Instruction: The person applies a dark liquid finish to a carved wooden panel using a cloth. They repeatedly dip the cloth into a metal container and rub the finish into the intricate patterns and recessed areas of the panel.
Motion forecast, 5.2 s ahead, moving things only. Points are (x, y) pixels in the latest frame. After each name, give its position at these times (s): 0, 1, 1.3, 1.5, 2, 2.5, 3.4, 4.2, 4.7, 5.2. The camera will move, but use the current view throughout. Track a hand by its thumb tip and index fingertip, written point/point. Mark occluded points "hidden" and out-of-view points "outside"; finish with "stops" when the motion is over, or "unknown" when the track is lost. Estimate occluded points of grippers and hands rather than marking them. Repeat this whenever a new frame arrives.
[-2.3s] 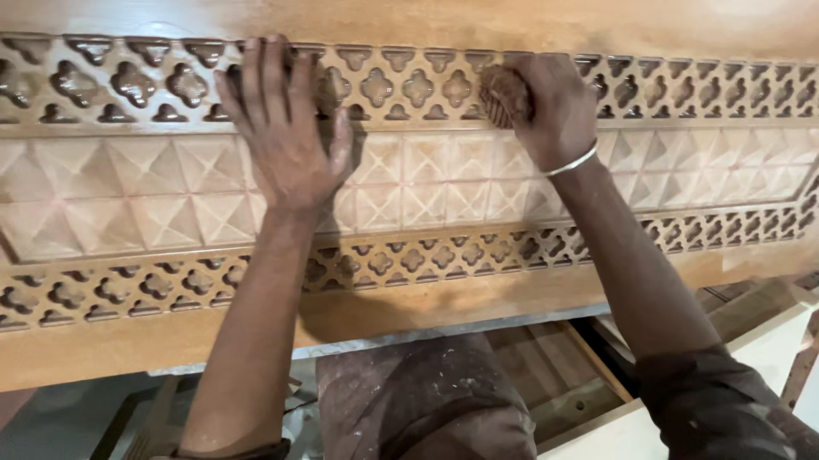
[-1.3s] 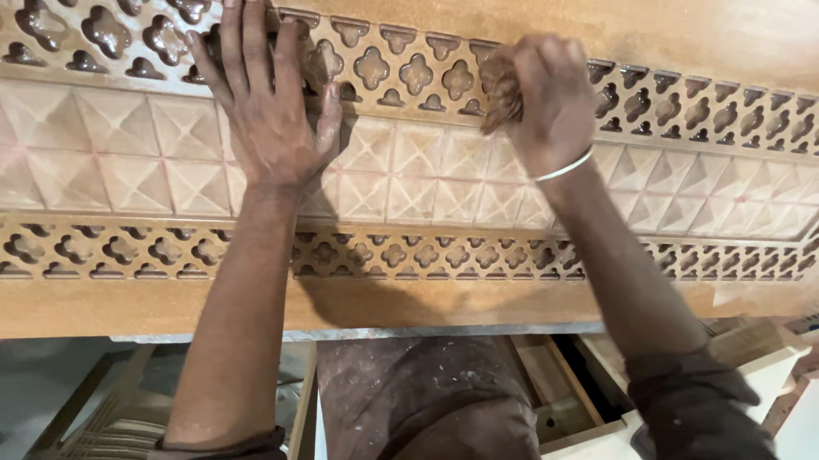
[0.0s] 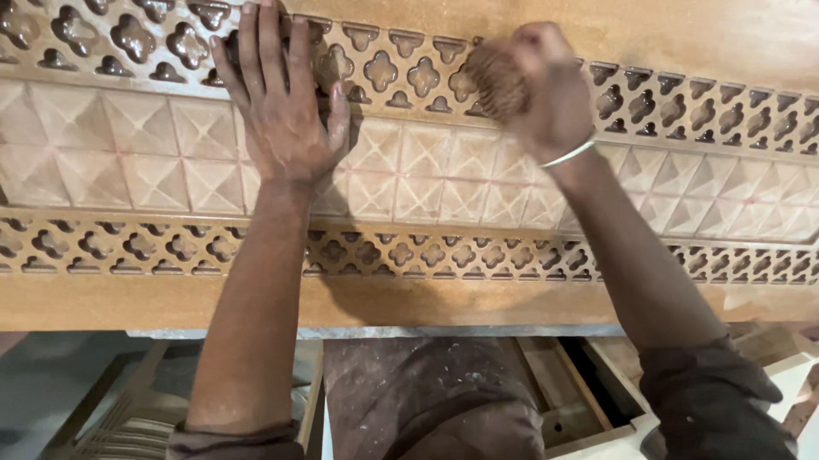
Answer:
brown striped cloth: (496, 82) (547, 78) (456, 123) (483, 89) (424, 92) (432, 102) (396, 87) (458, 55) (432, 75) (367, 59)
dark polish-soaked cloth pad: (284, 61) (288, 64) (281, 65) (284, 64) (275, 68) (280, 69) (279, 68) (273, 59) (162, 44) (180, 50)
left hand: (338, 87)/(298, 22) (338, 87)/(296, 27) (338, 86)/(299, 28) (342, 89)/(302, 28) (338, 91)/(297, 26) (339, 92)/(296, 27) (331, 94)/(292, 22) (324, 99)/(288, 33) (207, 64)/(154, 1) (241, 81)/(187, 11)
right hand: (503, 85)/(505, 49) (526, 54)/(533, 43) (465, 122)/(453, 80) (486, 99)/(481, 63) (413, 89)/(429, 59) (416, 85)/(434, 59) (405, 46)/(403, 51) (444, 62)/(446, 48) (419, 66)/(431, 42) (359, 64)/(365, 38)

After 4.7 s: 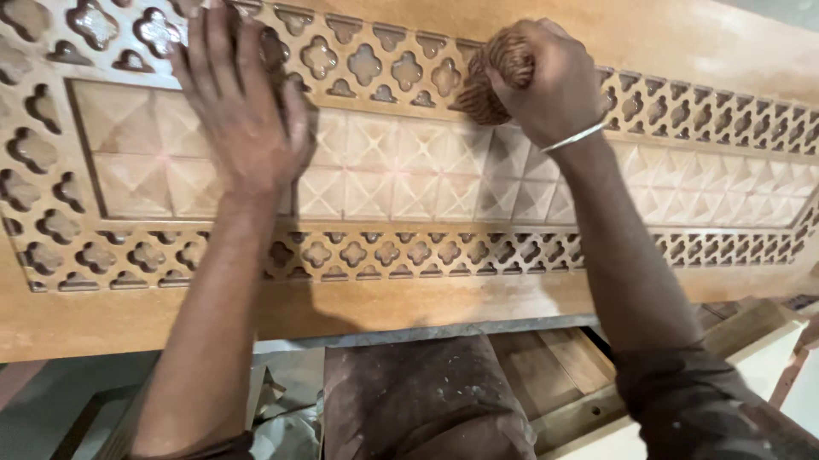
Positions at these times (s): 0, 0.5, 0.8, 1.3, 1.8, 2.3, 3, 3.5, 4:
brown striped cloth: (496, 77) (442, 63) (428, 76) (424, 75) (430, 92) (418, 85) (393, 81) (368, 97) (387, 88)
dark polish-soaked cloth pad: (246, 54) (261, 60) (258, 56) (257, 56) (260, 63) (258, 60) (262, 63) stops
left hand: (285, 73)/(243, 12) (315, 88)/(271, 22) (314, 91)/(273, 27) (309, 93)/(270, 27) (314, 89)/(272, 32) (308, 91)/(272, 32) (313, 90)/(273, 31) stops
right hand: (483, 70)/(498, 46) (436, 68)/(440, 44) (407, 98)/(414, 63) (420, 81)/(425, 47) (442, 98)/(416, 61) (422, 80)/(425, 56) (379, 68)/(396, 44) (370, 83)/(374, 51) (373, 79)/(380, 64)

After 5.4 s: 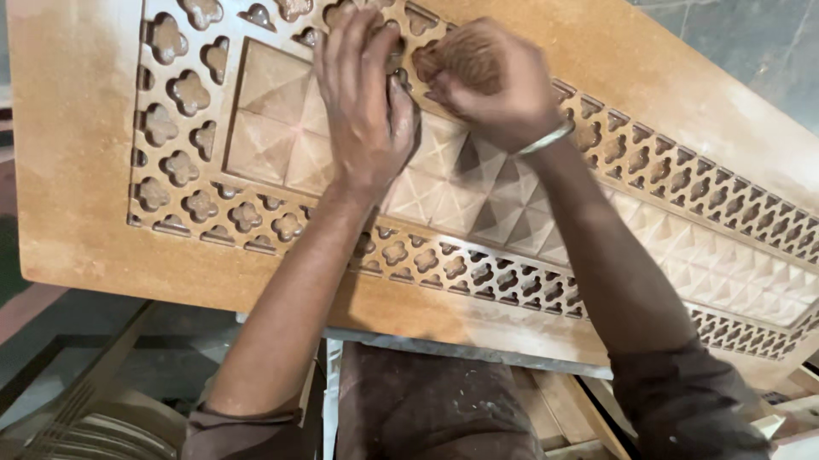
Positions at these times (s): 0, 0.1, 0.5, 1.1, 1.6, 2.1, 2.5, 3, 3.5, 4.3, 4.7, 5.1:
brown striped cloth: (463, 64) (448, 59) (427, 90) (441, 49) (426, 42) outside (373, 52) (347, 20) (340, 2) outside outside outside
dark polish-soaked cloth pad: (376, 51) (355, 34) (315, 34) hidden hidden hidden hidden hidden hidden hidden hidden hidden
left hand: (391, 76)/(388, 26) (378, 66)/(366, 20) (357, 65)/(328, 0) (407, 45)/outside (377, 35)/outside (321, 58)/outside (323, 64)/outside (309, 65)/outside (314, 67)/outside (305, 64)/outside (296, 64)/outside (295, 68)/outside
right hand: (453, 84)/(459, 51) (452, 69)/(463, 38) (446, 53)/(443, 24) (443, 59)/(426, 15) (428, 45)/(404, 5) outside (369, 60)/(368, 33) (353, 45)/outside (355, 1)/outside outside outside outside

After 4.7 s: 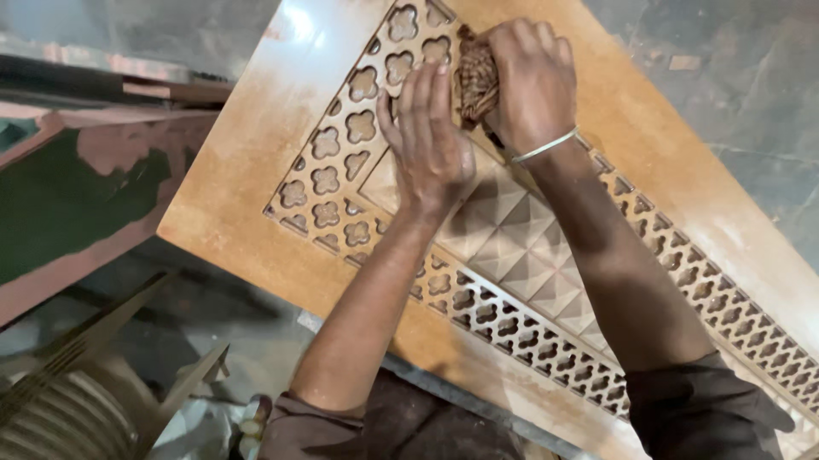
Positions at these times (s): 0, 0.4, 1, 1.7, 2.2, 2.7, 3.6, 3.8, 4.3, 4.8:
brown striped cloth: (476, 79) (483, 67) (485, 87) (463, 114) (476, 121) (479, 66) (457, 73) (470, 99) (455, 91) (461, 122)
left hand: (440, 126)/(437, 65) (439, 129)/(420, 65) (440, 121)/(428, 76) (433, 133)/(410, 81) (429, 133)/(416, 73) (429, 128)/(412, 79) (433, 120)/(406, 73) (434, 121)/(409, 69) (431, 117)/(406, 73) (426, 125)/(399, 77)
right hand: (484, 76)/(480, 36) (477, 65)/(474, 30) (487, 113)/(486, 64) (465, 128)/(461, 90) (480, 125)/(466, 90) (471, 81)/(478, 50) (457, 96)/(461, 63) (472, 102)/(465, 81) (477, 102)/(470, 76) (486, 118)/(448, 81)

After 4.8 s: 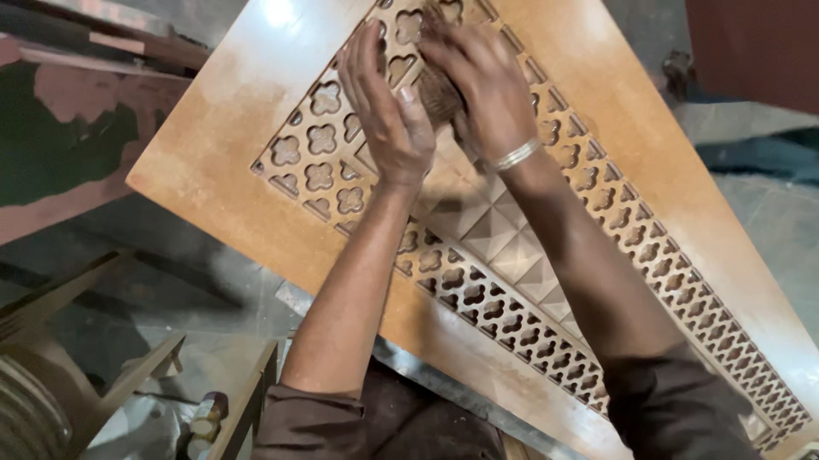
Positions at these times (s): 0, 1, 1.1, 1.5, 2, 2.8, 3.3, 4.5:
brown striped cloth: (440, 87) (594, 203) (562, 175) (527, 168) (524, 170) (526, 172) (530, 169) (503, 139)
dark polish-soaked cloth pad: hidden (436, 59) (446, 50) (441, 45) (437, 46) (443, 45) (440, 47) (450, 68)
left hand: (403, 86)/(375, 30) (453, 72)/(440, 23) (466, 75)/(453, 24) (475, 93)/(463, 32) (472, 90)/(462, 37) (475, 88)/(467, 40) (471, 94)/(465, 43) (466, 80)/(460, 45)
right hand: (466, 85)/(428, 39) (565, 220)/(606, 182) (534, 192)/(577, 142) (505, 185)/(543, 130) (521, 141)/(534, 133) (524, 134)/(528, 132) (543, 194)/(519, 162) (509, 162)/(516, 114)

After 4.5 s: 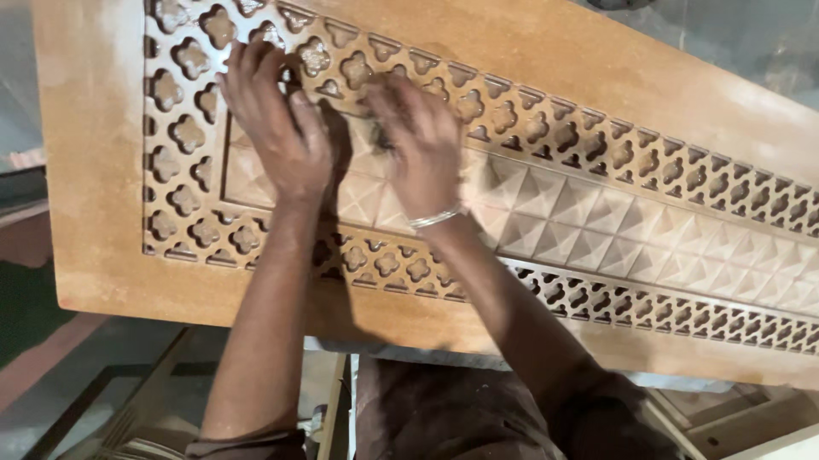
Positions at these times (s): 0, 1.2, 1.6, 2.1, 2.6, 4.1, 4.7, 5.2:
brown striped cloth: (384, 115) (493, 142) (481, 152) (550, 172) (538, 172) (450, 130) (449, 139) (441, 133)
dark polish-soaked cloth pad: (282, 77) (350, 75) (348, 74) (336, 75) (342, 73) (363, 74) stops
left hand: (299, 82)/(285, 46) (386, 102)/(363, 56) (382, 99)/(361, 55) (375, 87)/(345, 42) (378, 88)/(344, 33) (405, 100)/(380, 39) (406, 99)/(379, 35) (402, 102)/(380, 42)
right hand: (410, 130)/(375, 88) (507, 99)/(510, 74) (500, 177)/(495, 139) (583, 171)/(602, 127) (570, 177)/(577, 176) (454, 112)/(451, 90) (453, 116)/(450, 105) (453, 112)/(451, 103)

